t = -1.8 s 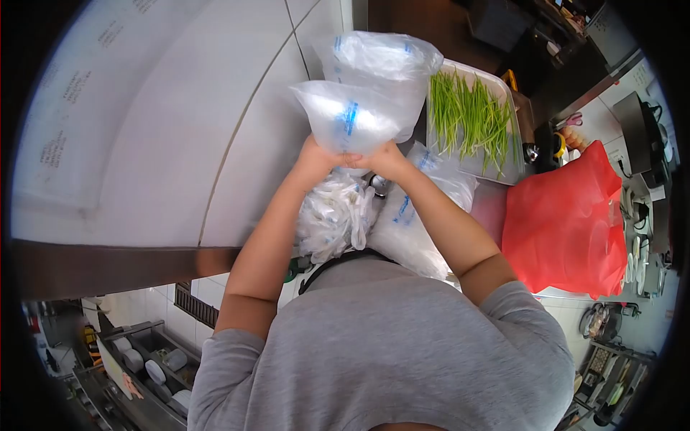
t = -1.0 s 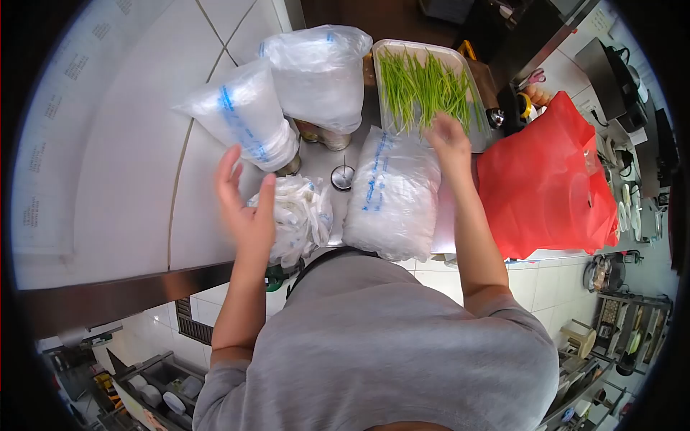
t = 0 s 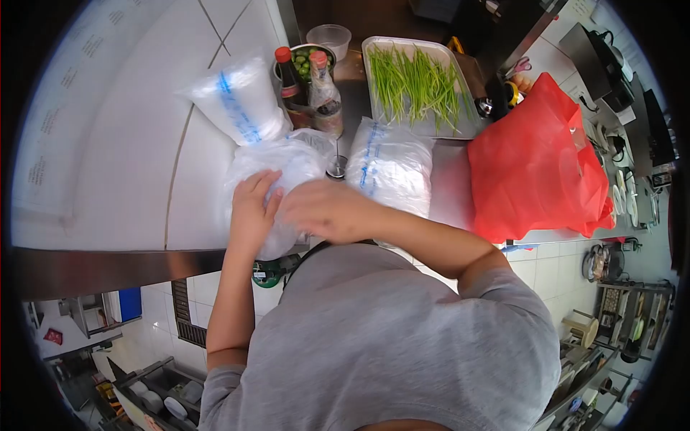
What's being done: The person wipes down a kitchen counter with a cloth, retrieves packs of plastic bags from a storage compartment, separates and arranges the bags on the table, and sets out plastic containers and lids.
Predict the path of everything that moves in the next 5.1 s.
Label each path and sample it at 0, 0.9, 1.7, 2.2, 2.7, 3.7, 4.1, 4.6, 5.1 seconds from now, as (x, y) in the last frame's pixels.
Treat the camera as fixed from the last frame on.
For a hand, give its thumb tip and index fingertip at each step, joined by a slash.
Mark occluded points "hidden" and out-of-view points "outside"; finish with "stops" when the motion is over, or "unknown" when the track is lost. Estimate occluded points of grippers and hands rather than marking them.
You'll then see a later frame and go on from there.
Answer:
large pack of white plastic bags: (392, 169) (405, 152) (399, 238) (388, 223) (390, 211) (381, 252) (348, 265) (385, 252) (401, 194)
metal receipt spike with round base: (337, 166) (337, 166) (337, 166) (337, 166) (337, 166) (337, 166) (338, 171) (445, 181) (448, 176)
left hand: (276, 192)/(272, 172) (386, 197)/(373, 143) (367, 216)/(375, 188) (356, 210)/(364, 178) (352, 208)/(364, 175) (354, 286)/(366, 267) (320, 299)/(327, 287) (376, 294)/(396, 286) (405, 248)/(414, 242)
right hand: (309, 216)/(297, 206) (463, 162)/(444, 153) (441, 243)/(446, 220) (412, 231)/(413, 223) (394, 230)/(396, 223) (401, 209)/(397, 181) (345, 158)/(346, 157) (470, 177)/(485, 163) (410, 223)/(403, 212)

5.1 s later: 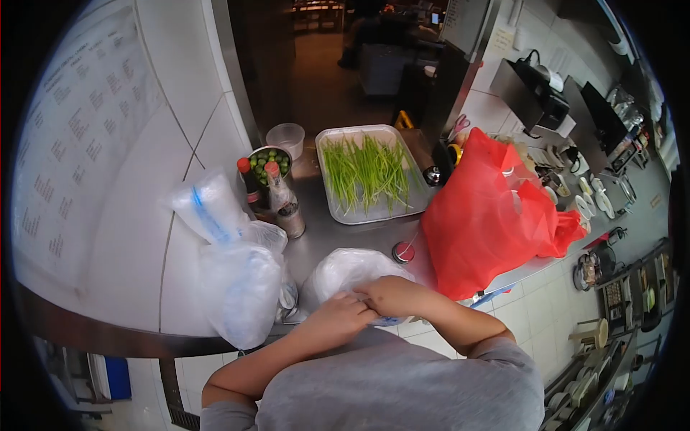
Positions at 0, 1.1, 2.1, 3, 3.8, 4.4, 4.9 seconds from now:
large pack of white plastic bags: (356, 278) (354, 276) (341, 272) (355, 267) (343, 263) (359, 269) (362, 275)
left hand: (363, 323)/(370, 316) (360, 242)/(349, 236) (327, 244)/(336, 233) (351, 241)/(344, 248) (334, 281)/(334, 270) (343, 293)/(347, 290) (339, 295)/(342, 295)
right hand: (367, 301)/(360, 293) (354, 295)/(352, 294) (357, 305)/(357, 298) (381, 256)/(380, 245) (359, 311)/(361, 299) (348, 211)/(348, 191) (277, 197)/(281, 171)

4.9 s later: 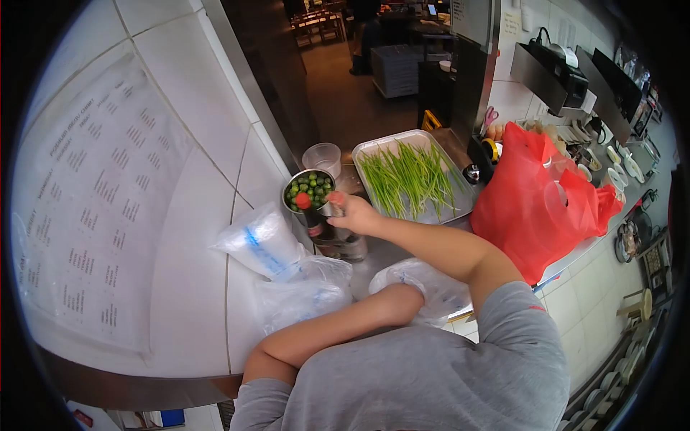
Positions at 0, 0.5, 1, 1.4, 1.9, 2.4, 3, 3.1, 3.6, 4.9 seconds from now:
large pack of white plastic bags: (426, 289) (415, 286) (419, 290) (474, 251) (398, 125) (360, 153) (368, 194) (365, 200) (365, 204) (360, 206)
condiment caddy with two red-capped bottles: (332, 228) (369, 246) (369, 246) (369, 246) (369, 246) (369, 246) hidden hidden hidden hidden
left hand: (406, 311)/(408, 310) (407, 313)/(417, 310) (419, 297)/(426, 297) (445, 148)/(452, 162) (324, 141)/(346, 127) (325, 207)/(342, 201) (343, 220)/(358, 227) (344, 222)/(360, 230) (319, 180)/(334, 182) (345, 212)/(317, 178)
right hand: (331, 223)/(330, 196) (400, 262)/(399, 243) (454, 295)/(450, 271) (540, 137)/(533, 138) (459, 183)/(433, 170) (406, 199)/(394, 195) (407, 238)/(401, 237) (407, 242)/(403, 243) (417, 226)/(422, 216) (368, 251)/(369, 218)

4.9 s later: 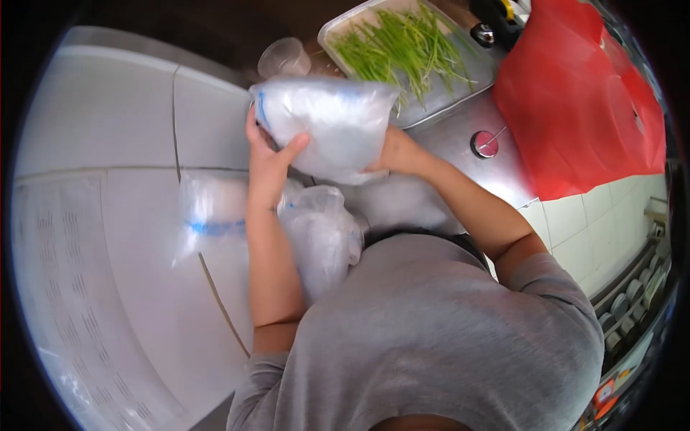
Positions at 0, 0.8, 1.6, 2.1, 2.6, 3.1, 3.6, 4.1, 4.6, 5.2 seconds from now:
large pack of white plastic bags: (327, 127) (323, 116) (323, 111) (319, 108) (325, 129) stops
empty translucent plastic bag: (318, 237) (318, 237) (318, 237) (318, 237) (318, 237) (318, 237) (352, 281) (420, 219) (405, 258) (399, 274)
left hand: (310, 140)/(259, 104) (238, 177)/(242, 157) (309, 110)/(281, 96) (306, 118)/(292, 94) (292, 134)/(286, 95) (252, 253)/(237, 227) (371, 417)/(363, 411) (433, 214)/(415, 207) (411, 274)/(437, 248) (364, 364)/(371, 344)
right hand: (364, 173)/(353, 125) (369, 192)/(351, 181) (344, 170)/(354, 132) (323, 129)/(341, 89) (357, 156)/(357, 110) (316, 221)/(310, 199) (425, 371)/(403, 373) (495, 290)/(493, 289) (496, 274)/(464, 193) (426, 259)/(424, 232)

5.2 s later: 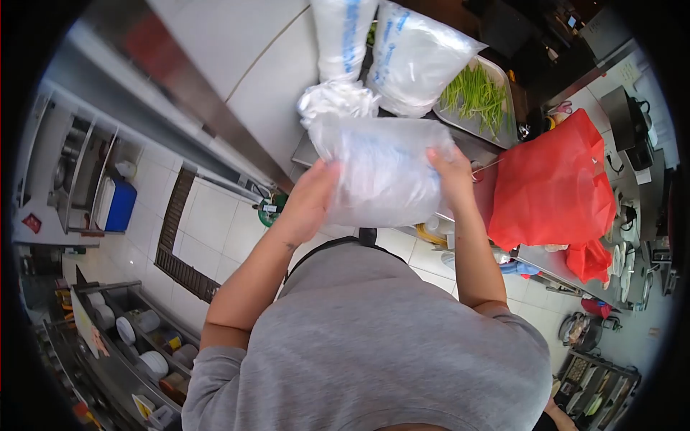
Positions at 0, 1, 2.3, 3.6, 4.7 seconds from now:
empty translucent plastic bag: (379, 172) (330, 241) (360, 235) (480, 286) (485, 297)
left hand: (343, 168)/(356, 164) (328, 269)/(329, 247) (303, 271)/(317, 272) (491, 311)/(498, 304) (502, 358)/(508, 361)
right hand: (434, 150)/(443, 137) (325, 261)/(323, 243) (393, 212)/(396, 204) (537, 299)/(538, 291) (521, 352)/(523, 345)

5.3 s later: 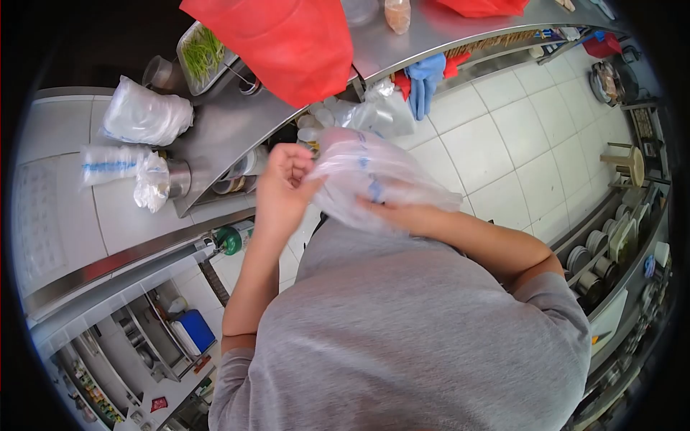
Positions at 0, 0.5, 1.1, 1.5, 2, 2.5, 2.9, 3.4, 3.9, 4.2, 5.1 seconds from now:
empty translucent plastic bag: (372, 178) (352, 181) (341, 210) (339, 205) (290, 186) (231, 219) (186, 245) (148, 223) (136, 200) (132, 196) (125, 107)
empty translucent plastic bag: hidden hidden hidden hidden (342, 185) (348, 128) (228, 150) (208, 166) (198, 132) stops
left hand: (324, 175)/(312, 147) (319, 136)/(315, 157) (344, 237)/(339, 228) (288, 179)/(303, 180) (230, 176)/(239, 175) (204, 170)/(200, 181) (168, 201)/(169, 211) (143, 187)/(146, 195) (135, 164)/(139, 172) (131, 165)/(137, 172) (93, 127)/(95, 120)
right hand: (359, 208)/(359, 201) (362, 213)/(359, 202) (376, 218)/(359, 215) (350, 247)/(333, 229) (347, 243)/(338, 225) (288, 186)/(256, 146) (184, 125)/(180, 119) (207, 166)/(201, 164) (135, 115)/(135, 100) (150, 95)/(147, 88) (119, 53)/(116, 59)

